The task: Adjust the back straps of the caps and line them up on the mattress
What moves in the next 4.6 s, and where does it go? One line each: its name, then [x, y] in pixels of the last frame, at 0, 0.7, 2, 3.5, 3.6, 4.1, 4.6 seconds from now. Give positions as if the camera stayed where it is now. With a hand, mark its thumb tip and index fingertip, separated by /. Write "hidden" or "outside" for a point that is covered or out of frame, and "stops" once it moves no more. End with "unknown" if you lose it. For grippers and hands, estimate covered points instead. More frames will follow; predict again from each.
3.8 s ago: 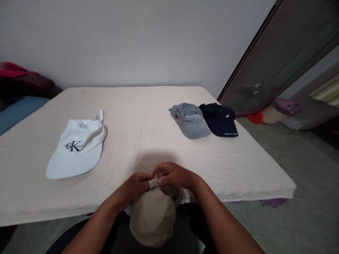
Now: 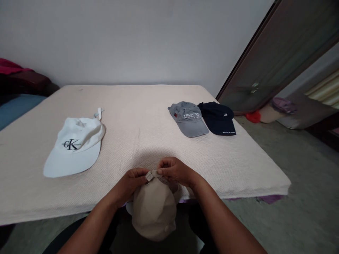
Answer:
left hand: [152, 178]/[153, 176] [153, 177]/[155, 177] [153, 176]/[153, 179] [151, 177]/[149, 180] [153, 182]/[151, 180] [156, 187]/[155, 180] [155, 177]/[151, 182]

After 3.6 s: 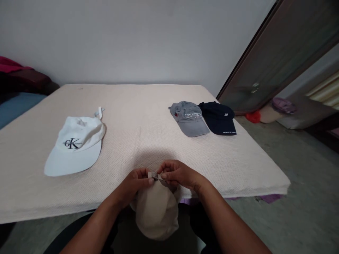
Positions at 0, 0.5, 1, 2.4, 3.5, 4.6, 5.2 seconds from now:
beige cap: [157, 209] [158, 210] [158, 210] [158, 213] [147, 183] [161, 119] [157, 119]
left hand: [154, 181]/[152, 179] [157, 186]/[156, 179] [156, 177]/[152, 182] [155, 178]/[146, 182] [126, 155]/[136, 158] [121, 153]/[120, 151] [102, 161]/[98, 160]
right hand: [162, 176]/[160, 173] [158, 178]/[156, 174] [157, 176]/[156, 174] [160, 178]/[159, 176] [166, 154]/[162, 156] [170, 123]/[173, 122] [165, 129]/[170, 125]

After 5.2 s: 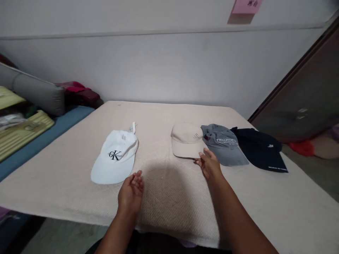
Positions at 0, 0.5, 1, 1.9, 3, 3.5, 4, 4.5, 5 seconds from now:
white CK logo cap: [116, 155] [116, 155] [117, 153] [176, 196] [186, 238] [189, 245] [189, 244] [188, 243] [189, 248]
left hand: [137, 176]/[135, 175] [121, 185]/[120, 185] [122, 171]/[119, 180] [144, 180]/[157, 180] [175, 194]/[175, 195] [180, 199]/[183, 193] [180, 196]/[185, 197] [180, 193]/[182, 196] [182, 197]/[185, 197]
right hand: [198, 153]/[203, 148] [197, 156]/[199, 154] [167, 177]/[165, 174] [193, 179]/[187, 168] [205, 183]/[198, 189] [201, 188]/[202, 193] [197, 192]/[197, 201] [196, 195]/[197, 204] [194, 200]/[194, 205]

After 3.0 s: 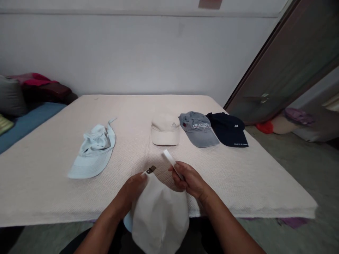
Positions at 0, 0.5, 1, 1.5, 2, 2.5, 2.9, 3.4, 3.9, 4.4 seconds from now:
white CK logo cap: [160, 214] [163, 219] [162, 218] [161, 218] [162, 222] [162, 222] [162, 223] [162, 226] stops
left hand: [148, 178]/[148, 178] [152, 182]/[155, 176] [152, 179]/[158, 179] [152, 176]/[155, 178] [155, 179]/[158, 179] [156, 180]/[159, 181] [158, 182]/[159, 184] [160, 186]/[158, 192] [161, 188]/[160, 192] [159, 185]/[158, 189]
right hand: [176, 164]/[171, 170] [172, 168]/[173, 173] [168, 173]/[169, 181] [168, 176]/[169, 184] [166, 180]/[167, 185] [166, 180]/[167, 184] [165, 183]/[169, 186] [167, 188]/[168, 189] [166, 187]/[166, 188] [168, 185]/[168, 186]

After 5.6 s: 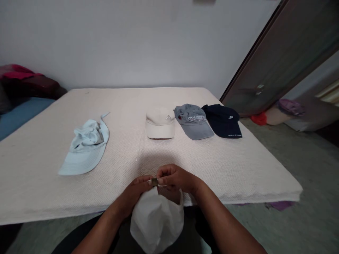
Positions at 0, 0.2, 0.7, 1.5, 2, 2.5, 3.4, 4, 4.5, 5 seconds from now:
white CK logo cap: [157, 219] [157, 218] [158, 217] [160, 218] [161, 218] [161, 219] [163, 182] [224, 164] [225, 163] [237, 162]
left hand: [156, 182]/[157, 187] [155, 179]/[159, 184] [152, 176]/[157, 180] [158, 181]/[161, 182] [160, 181]/[165, 181] [160, 184]/[165, 181] [147, 151]/[155, 151] [198, 172]/[202, 174] [223, 184]/[222, 182] [225, 185]/[223, 184]
right hand: [159, 183]/[160, 182] [158, 180]/[156, 178] [159, 169]/[154, 173] [160, 179]/[156, 174] [159, 179]/[154, 172] [159, 180]/[154, 174] [203, 177]/[198, 173] [254, 148]/[250, 147] [255, 153]/[249, 154] [283, 154]/[280, 149]

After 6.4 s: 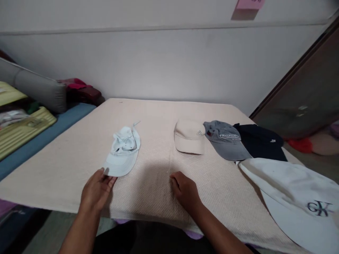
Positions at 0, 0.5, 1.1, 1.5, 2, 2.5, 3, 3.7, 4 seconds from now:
pale blue polo cap: hidden [137, 150] [181, 198] [181, 205] [190, 215] [185, 233] stops
right hand: [173, 179]/[171, 179] [178, 173]/[175, 175] [203, 187]/[193, 176] [221, 199]/[201, 192] [240, 193]/[225, 186] [218, 190]/[213, 188] [207, 194]/[205, 196] [205, 193]/[207, 196] [204, 192]/[206, 196]

